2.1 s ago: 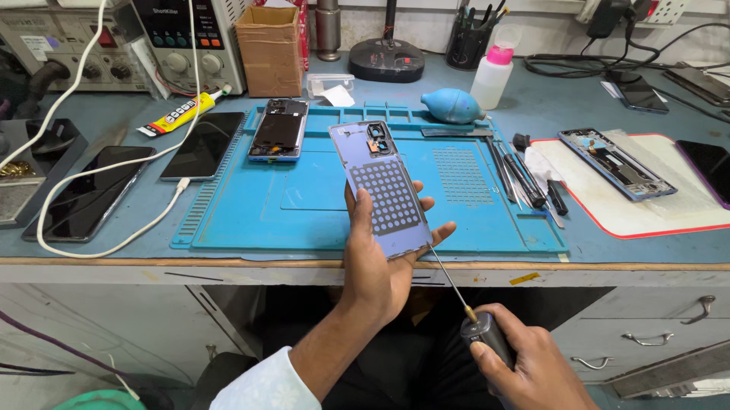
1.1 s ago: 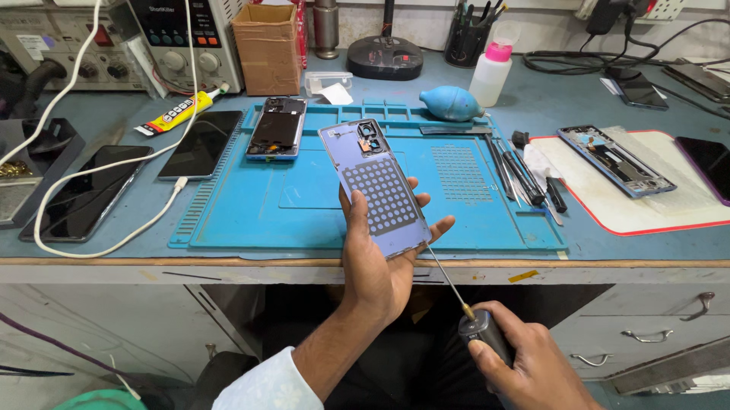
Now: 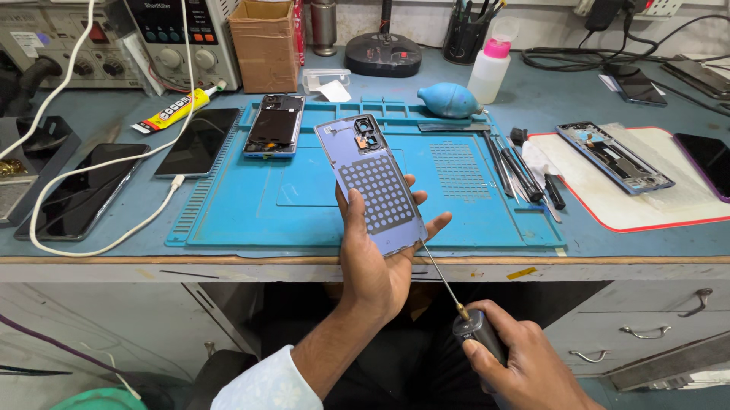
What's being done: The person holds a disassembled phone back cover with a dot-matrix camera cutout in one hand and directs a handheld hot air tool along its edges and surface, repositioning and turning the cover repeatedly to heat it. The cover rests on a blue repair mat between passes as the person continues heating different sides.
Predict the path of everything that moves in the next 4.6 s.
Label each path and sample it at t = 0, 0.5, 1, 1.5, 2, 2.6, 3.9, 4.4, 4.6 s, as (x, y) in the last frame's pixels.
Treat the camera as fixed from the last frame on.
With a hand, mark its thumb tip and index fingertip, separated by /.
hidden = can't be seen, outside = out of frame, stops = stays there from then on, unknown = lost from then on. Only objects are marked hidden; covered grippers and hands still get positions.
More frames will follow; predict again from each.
lavender phone back cover: (371, 184) (371, 185) (372, 185) (370, 184) (367, 184) (368, 185) (356, 179) (349, 174) (348, 173)
gray handheld tool with long metal tip: (482, 343) (483, 343) (483, 344) (486, 338) (482, 339) (479, 341) (473, 314) (468, 306) (466, 306)
left hand: (350, 192)/(385, 169) (350, 193)/(385, 171) (351, 194)/(382, 170) (351, 194)/(380, 170) (350, 193)/(383, 170) (351, 193)/(380, 170) (324, 184)/(373, 162) (312, 181)/(372, 159) (307, 181)/(369, 156)
right hand: (463, 343)/(462, 315) (462, 343)/(461, 316) (464, 345)/(463, 316) (467, 339)/(466, 316) (461, 339)/(463, 313) (463, 343)/(460, 314) (459, 318)/(453, 289) (453, 311)/(448, 279) (456, 312)/(445, 279)

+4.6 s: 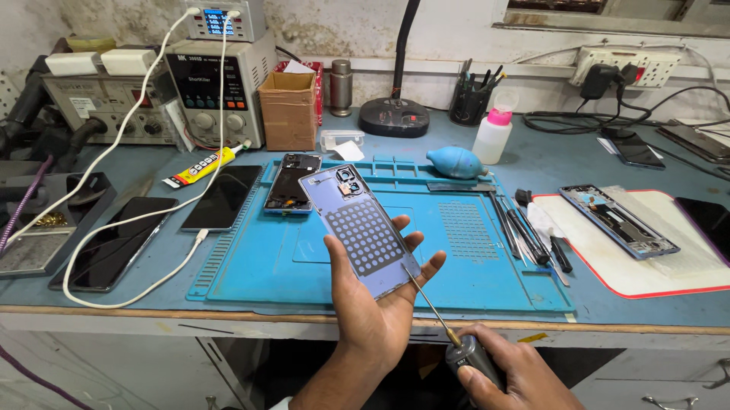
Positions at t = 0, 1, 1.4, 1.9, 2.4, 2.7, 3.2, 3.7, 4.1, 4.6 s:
lavender phone back cover: (359, 230) (347, 227) stops
left hand: (321, 237)/(380, 214) (312, 238)/(366, 209) stops

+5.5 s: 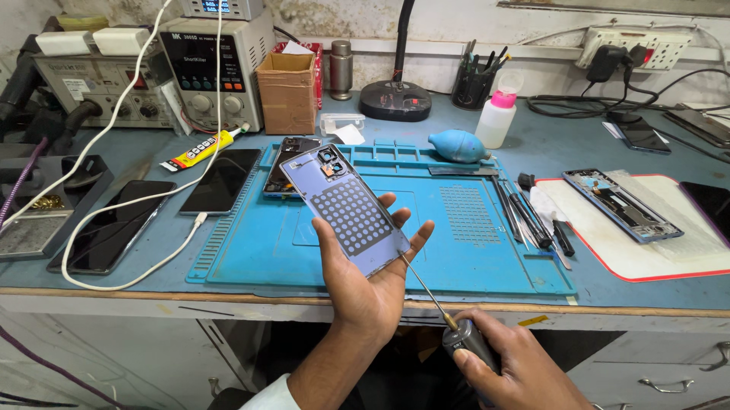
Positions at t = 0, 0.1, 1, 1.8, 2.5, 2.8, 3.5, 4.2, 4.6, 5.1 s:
right hand: (454, 352)/(450, 325) (453, 353)/(449, 321) (458, 349)/(457, 313) (453, 354)/(449, 320) (458, 358)/(453, 324) (459, 350)/(458, 313) (462, 352)/(460, 308) (450, 363)/(447, 336) stops

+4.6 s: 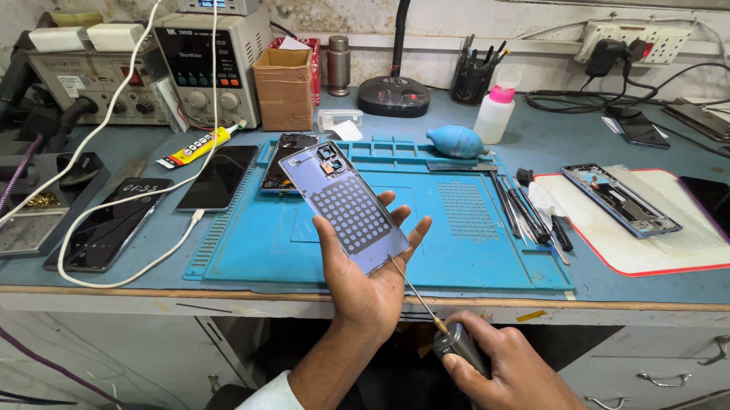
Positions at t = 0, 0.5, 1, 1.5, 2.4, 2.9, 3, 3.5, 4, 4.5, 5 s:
lavender phone back cover: (344, 206) (344, 205) (344, 206) (343, 206) (344, 206) (343, 205) (343, 206) (343, 205) (343, 205) (345, 205) (400, 208)
gray handheld tool with long metal tip: (465, 356) (465, 356) (466, 356) (465, 357) (466, 354) (463, 358) (463, 360) (463, 361) (462, 360) (478, 346) (513, 328)
left hand: (311, 218)/(364, 189) (310, 217)/(364, 189) (308, 217)/(363, 188) (309, 217)/(363, 188) (310, 217)/(363, 186) (310, 218)/(363, 188) (309, 220)/(362, 188) (309, 218)/(364, 188) (308, 219)/(363, 188) (327, 217)/(347, 185) (420, 233)/(425, 213)
right hand: (446, 359)/(445, 334) (451, 361)/(445, 332) (452, 363)/(446, 331) (451, 362)/(444, 333) (451, 359)/(446, 327) (448, 367)/(441, 333) (450, 368)/(443, 336) (448, 368)/(441, 336) (446, 371)/(439, 338) (460, 352)/(453, 312) (496, 325)/(490, 311)

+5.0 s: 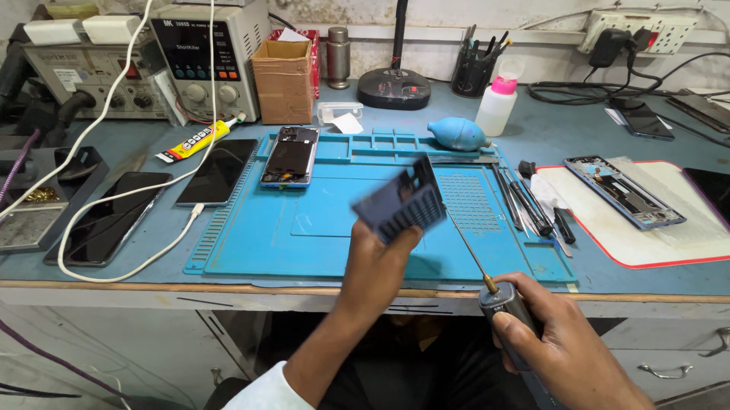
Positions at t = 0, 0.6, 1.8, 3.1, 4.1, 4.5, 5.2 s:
lavender phone back cover: (400, 202) (361, 214) (381, 246) stops
gray handheld tool with long metal tip: (513, 321) (515, 319) (506, 326) (506, 308) (501, 296) (522, 276) (557, 292)
left hand: (421, 226)/(426, 207) (343, 187)/(299, 161) (423, 248)/(428, 211) (392, 230)/(393, 226) (282, 201)/(284, 191) (278, 243)/(283, 234) (405, 289)/(422, 224)
right hand: (497, 318)/(491, 305) (499, 315)/(496, 305) (489, 339)/(483, 296) (487, 331)/(503, 291) (479, 313)/(499, 284) (499, 289)/(521, 257) (538, 300)/(551, 297)

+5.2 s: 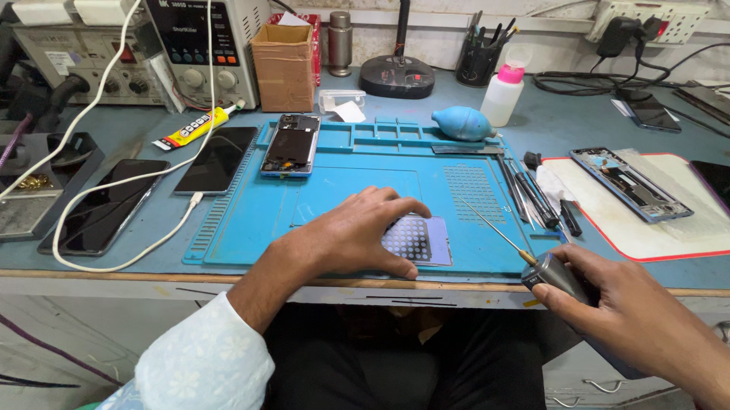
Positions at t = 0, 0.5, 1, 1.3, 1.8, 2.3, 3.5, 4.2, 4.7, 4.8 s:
lavender phone back cover: (386, 240) (387, 235) (411, 253) (422, 249) (412, 250) stops
gray handheld tool with long metal tip: (560, 285) (566, 286) (568, 302) (576, 300) (581, 313) (587, 323) (602, 319) stops
left hand: (408, 280)/(425, 216) (404, 281)/(435, 208) (428, 288)/(441, 234) (440, 290)/(445, 241) (429, 291)/(441, 241) (422, 296)/(440, 248) stops
right hand: (540, 293)/(553, 290) (545, 294)/(552, 289) (549, 311)/(556, 290) (555, 308)/(556, 286) (560, 324)/(570, 311) (561, 338)/(566, 298) (578, 338)/(582, 302) (581, 336)/(584, 303) stops

